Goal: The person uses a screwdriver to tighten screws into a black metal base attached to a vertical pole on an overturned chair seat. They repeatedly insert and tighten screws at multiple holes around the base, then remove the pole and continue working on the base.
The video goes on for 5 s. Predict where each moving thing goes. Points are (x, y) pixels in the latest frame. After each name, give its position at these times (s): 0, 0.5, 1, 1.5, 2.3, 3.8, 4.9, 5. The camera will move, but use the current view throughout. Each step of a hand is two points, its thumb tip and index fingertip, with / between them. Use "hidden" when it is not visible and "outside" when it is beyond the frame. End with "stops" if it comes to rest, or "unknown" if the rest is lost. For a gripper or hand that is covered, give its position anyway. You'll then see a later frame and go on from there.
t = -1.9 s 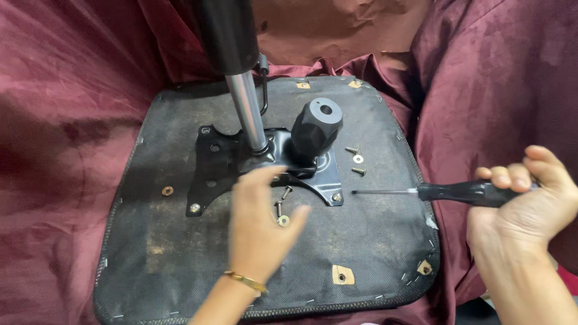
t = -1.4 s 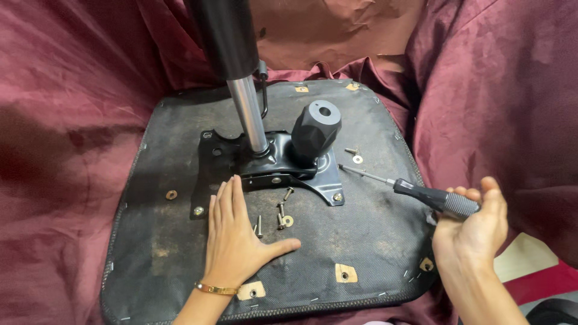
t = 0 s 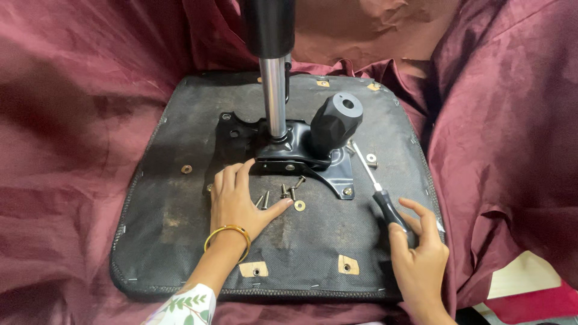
black-handled screwdriver: (384, 202) (379, 182) (385, 200) stops
overturned black chair seat with metal base and pole: (280, 170) (280, 168) (280, 173) (282, 174) (281, 168) (323, 172) (325, 160) (325, 160)
small metal screw: hidden hidden hidden hidden hidden (320, 189) (363, 174) hidden
left hand: (288, 203)/(250, 161) (296, 222)/(249, 156) (296, 223)/(248, 163) (298, 217)/(249, 162) (324, 213)/(286, 176) (328, 187)/(320, 188) (364, 178)/(362, 171) (373, 168)/(371, 161)
right hand: (396, 227)/(404, 204) (378, 207)/(390, 185) (322, 205)/(330, 181) (341, 198)/(340, 185) (340, 162)/(344, 134) (395, 223)/(377, 205) (393, 184)/(391, 148) (392, 185)/(389, 150)

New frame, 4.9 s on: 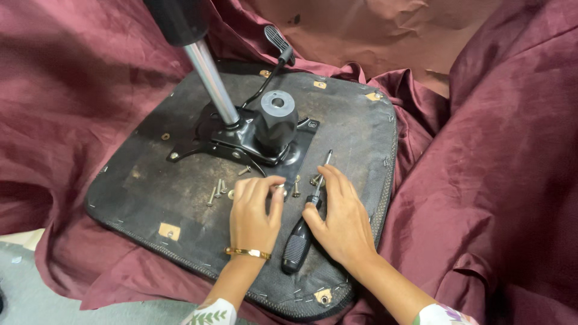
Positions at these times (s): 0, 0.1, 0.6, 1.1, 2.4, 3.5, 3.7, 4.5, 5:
small metal screw: (281, 186) hidden hidden hidden hidden (309, 122) (306, 124) hidden hidden
left hand: (280, 191)/(281, 183) (293, 183)/(295, 176) (322, 131)/(318, 131) (312, 142)/(304, 123) (319, 137)/(323, 122) (307, 120)/(304, 121) (302, 124)/(293, 127) (312, 116)/(310, 115) (310, 132)/(303, 122)
right hand: (310, 206)/(323, 167) (309, 206)/(322, 169) (308, 204)/(324, 171) (305, 203)/(321, 170) (307, 203)/(316, 177) (302, 208)/(314, 182) stops

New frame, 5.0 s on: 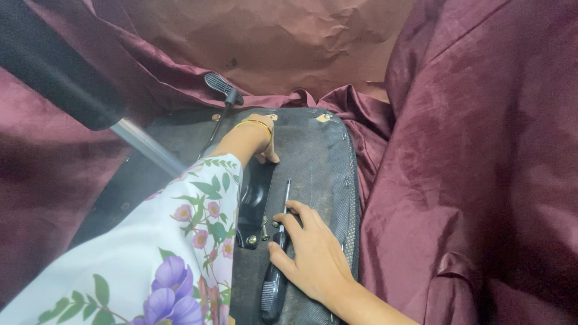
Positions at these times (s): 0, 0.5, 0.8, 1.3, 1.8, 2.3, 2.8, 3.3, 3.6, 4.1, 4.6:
black-handled screwdriver: (279, 246) (279, 246) (279, 246) (279, 246) (279, 246) (285, 235) (287, 240) (316, 225) (322, 185) (352, 180) (302, 205)
left hand: (272, 164)/(264, 156) (278, 162)/(261, 156) (274, 163)/(264, 157) (275, 160)/(268, 156) (278, 157)/(270, 155) (277, 162)/(277, 146) (260, 60)/(250, 51) (280, 157)/(272, 153) (277, 163)/(270, 149) (283, 180)/(278, 143) (277, 178)/(264, 150)
right hand: (272, 247)/(278, 219) (271, 247)/(279, 218) (272, 248)/(279, 219) (273, 246)/(280, 218) (274, 245)/(281, 218) (282, 312)/(259, 290) (282, 306)/(262, 296) (310, 269)/(309, 251) (329, 201)/(343, 183) (369, 187)/(400, 167) (306, 238)/(316, 196)

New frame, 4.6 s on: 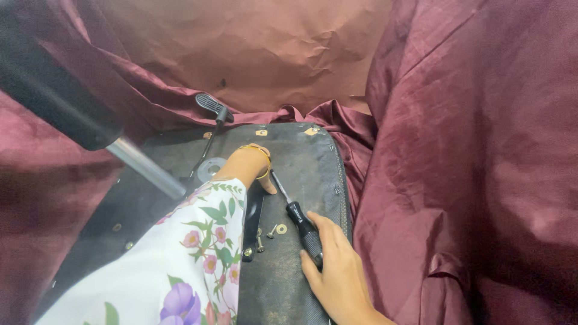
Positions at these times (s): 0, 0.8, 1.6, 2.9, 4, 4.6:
black-handled screwdriver: (299, 219) (301, 204) (305, 146) (278, 137) (253, 123) (264, 115)
left hand: (271, 195)/(259, 168) (268, 173)/(255, 175) (260, 173)/(262, 175) (257, 176)/(263, 175) (262, 177)/(267, 172) (257, 174)/(260, 171)
right hand: (303, 252)/(311, 211) (306, 229)/(317, 208) (311, 136)/(328, 126) (271, 127)/(290, 109) (251, 109)/(239, 79) (262, 97)/(257, 63)

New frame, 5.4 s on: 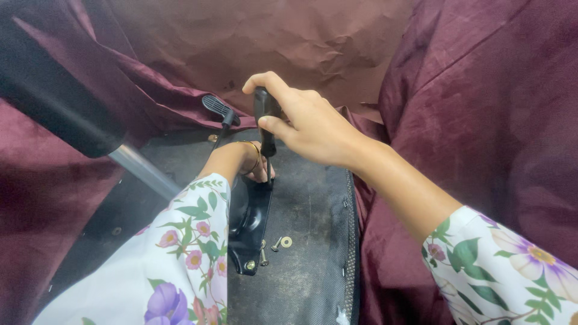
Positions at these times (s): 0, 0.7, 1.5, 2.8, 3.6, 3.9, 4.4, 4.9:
black-handled screwdriver: (267, 135) (266, 134) (268, 149) (303, 135) (309, 199) stops
left hand: (258, 178)/(270, 179) (263, 158)/(271, 166) (267, 156)/(266, 154) (264, 179)/(262, 176) (265, 179)/(266, 178) (268, 184)/(270, 174) stops
right hand: (259, 121)/(249, 84) (260, 121)/(248, 86) (263, 137)/(256, 102) (309, 121)/(314, 92) (307, 233)/(312, 218) stops

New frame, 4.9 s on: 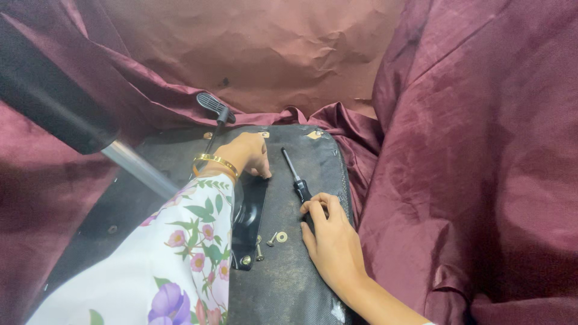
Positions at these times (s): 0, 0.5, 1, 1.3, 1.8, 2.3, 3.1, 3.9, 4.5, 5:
black-handled screwdriver: (304, 194) (313, 174) (290, 141) (285, 145) (273, 144) (254, 129) (262, 127) (270, 135) (261, 136) (263, 137)
left hand: (267, 178)/(264, 171) (265, 178)/(261, 170) (255, 181)/(257, 174) (256, 182)/(255, 175) (258, 183)/(257, 175) (261, 183)/(261, 176) (265, 181)/(263, 177) (262, 183)/(264, 175) (264, 182)/(264, 173) (268, 177)/(271, 168)
right hand: (303, 227)/(306, 212) (317, 184)/(330, 168) (292, 123)/(309, 105) (287, 129)/(303, 110) (266, 134)/(282, 112) (248, 106)/(248, 79) (250, 102)/(265, 78) (256, 113)/(289, 96) (246, 114)/(273, 92) (244, 112)/(262, 95)

